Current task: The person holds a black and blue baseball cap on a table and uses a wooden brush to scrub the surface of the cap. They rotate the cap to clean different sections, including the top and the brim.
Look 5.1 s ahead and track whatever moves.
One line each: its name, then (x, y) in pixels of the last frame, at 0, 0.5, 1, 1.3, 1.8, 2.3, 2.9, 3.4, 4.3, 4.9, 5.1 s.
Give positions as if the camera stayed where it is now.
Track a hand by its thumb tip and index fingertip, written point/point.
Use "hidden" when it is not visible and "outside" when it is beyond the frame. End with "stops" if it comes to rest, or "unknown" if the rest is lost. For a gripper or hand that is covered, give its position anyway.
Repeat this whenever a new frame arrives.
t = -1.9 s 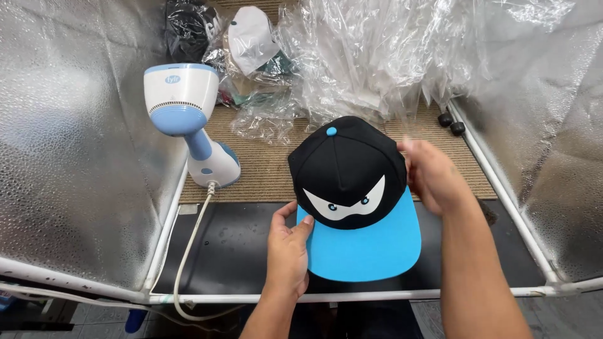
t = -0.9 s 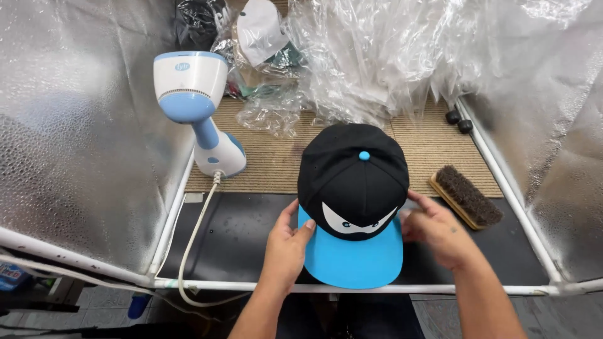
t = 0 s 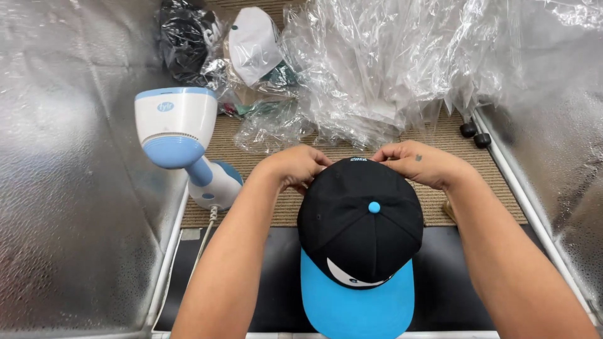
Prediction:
wooden bristle brush: (449, 211) (449, 211) (449, 211) (449, 211) (449, 211) (449, 211) (449, 211) (467, 228) (456, 194) (377, 191) (385, 151)
left hand: (328, 172)/(334, 171) (330, 185)/(335, 165) (318, 171)/(322, 170) (327, 174)/(331, 175) (319, 176)/(323, 182) (312, 180)/(314, 185) (314, 182)/(317, 187) (359, 280)/(335, 238) (398, 257)/(373, 231) (397, 258)/(374, 228) (396, 261)/(372, 234)
right hand: (374, 166)/(367, 169) (413, 211)/(405, 177) (401, 193)/(387, 167) (403, 184)/(388, 160) (406, 178)/(389, 162) (409, 202)/(402, 186) (408, 207)/(407, 189) (481, 260)/(489, 213) (464, 226)/(474, 188) (368, 227)/(347, 201) (379, 150)/(370, 140)

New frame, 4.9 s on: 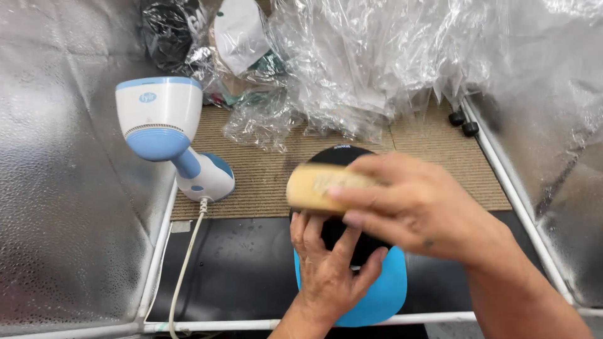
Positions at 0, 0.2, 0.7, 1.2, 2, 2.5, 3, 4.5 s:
black and blue baseball cap: (351, 232) (351, 229) (347, 207) (341, 197) stops
wooden bristle brush: (339, 191) (363, 143) (389, 125) (336, 127) (378, 131) (347, 138) (370, 122) (411, 173)
left hand: (382, 247)/(359, 219) (381, 250)/(358, 225) (355, 229)/(304, 178) (336, 195)/(290, 158) (305, 233)/(283, 209) (306, 238)/(282, 216) (310, 234)/(283, 213) (322, 127)/(327, 118)
right hand: (352, 218)/(332, 193) (365, 140)/(357, 130) (403, 117)/(396, 109) (342, 130)/(334, 111) (375, 129)/(366, 128) (351, 139)/(343, 122) (376, 117)/(369, 107) (414, 179)/(420, 161)

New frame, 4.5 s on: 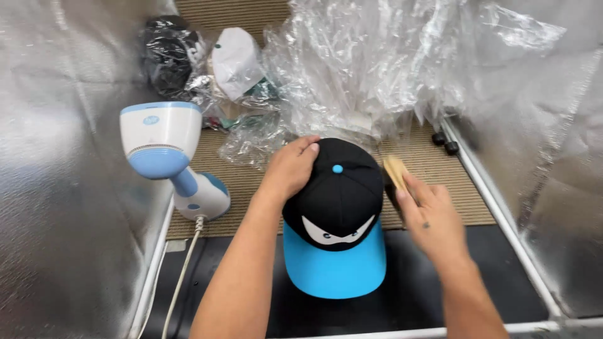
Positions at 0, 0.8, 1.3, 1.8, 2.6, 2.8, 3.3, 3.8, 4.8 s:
wooden bristle brush: (398, 188) (396, 207) (406, 193) (404, 194) (393, 178) (353, 148) (354, 145) (401, 173) (353, 159)
right hand: (401, 194)/(407, 177) (399, 211)/(404, 193) (403, 214)/(414, 187) (405, 208)/(416, 182) (376, 158)/(370, 161) (363, 152)/(359, 138) (365, 150)/(362, 136) (413, 174)/(408, 162) (366, 165)/(362, 150)

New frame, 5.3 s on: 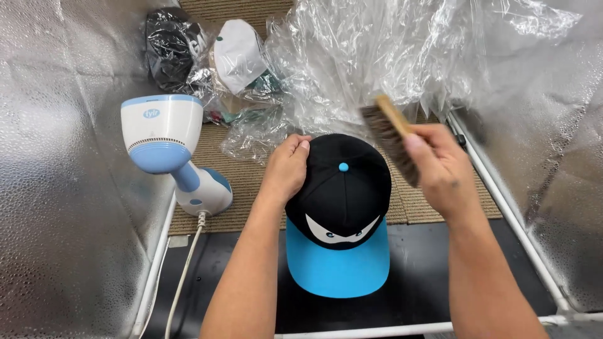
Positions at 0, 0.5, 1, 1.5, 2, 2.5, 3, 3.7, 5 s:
wooden bristle brush: (394, 138) (351, 135) (286, 134) (296, 135) (273, 177) (281, 144) (277, 208) (276, 207) (274, 170)
left hand: (306, 142)/(314, 139) (323, 139)/(321, 101) (286, 135)/(280, 133) (295, 133)/(288, 143) (292, 157)/(278, 164) (291, 154)/(283, 147) (277, 213)/(276, 217) (277, 214)/(272, 211) (279, 181)/(266, 170)
right hand: (406, 137)/(399, 132) (361, 149)/(367, 126) (332, 219)/(338, 188) (334, 225)/(339, 198) (333, 226)/(338, 199) (336, 221)/(339, 198) (340, 207)/(340, 194) (329, 217)/(337, 196) (328, 215)/(337, 193)

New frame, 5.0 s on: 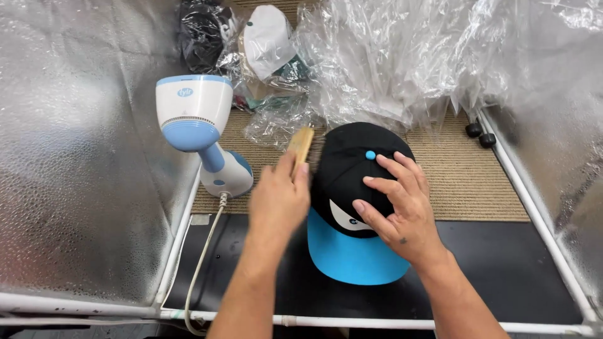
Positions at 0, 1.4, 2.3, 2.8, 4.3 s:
wooden bristle brush: (301, 154) (335, 114) (344, 118) (351, 112) (327, 154)
left hand: (305, 166)/(292, 155) (331, 109)/(327, 115) (340, 118)/(337, 111) (350, 109)/(347, 117) (320, 173)/(314, 145)
right hand: (353, 202)/(364, 181) (361, 211)/(369, 191) (362, 210)/(369, 189) (361, 208)/(368, 186) (377, 133)/(381, 141)

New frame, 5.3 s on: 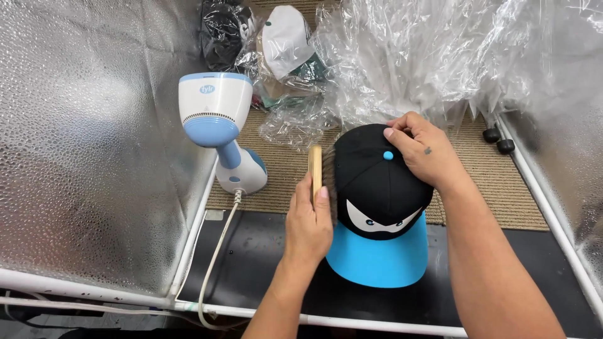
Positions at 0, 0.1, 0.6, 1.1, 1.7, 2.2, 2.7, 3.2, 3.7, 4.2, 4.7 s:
wooden bristle brush: (321, 181) (315, 197) (329, 162) (312, 188) (310, 193) (310, 184) (371, 141) (389, 122) (413, 148) (382, 115) (389, 114)
left hand: (322, 187)/(311, 172) (318, 202)/(311, 197) (330, 175)/(315, 156) (314, 189)/(306, 184) (308, 198)/(307, 190) (311, 188)/(302, 182) (372, 165)/(366, 138) (382, 129)/(381, 118) (399, 154)/(407, 139) (368, 124)/(369, 111) (383, 119)/(382, 109)
right hand: (388, 131)/(392, 135) (384, 133)/(384, 125) (388, 127)/(380, 123) (392, 126)/(381, 122) (391, 130)/(381, 123) (396, 126)/(383, 123) (376, 188)/(414, 151) (381, 198)/(416, 174) (384, 203)/(420, 183) (385, 204)/(418, 183) (383, 201)/(416, 181)

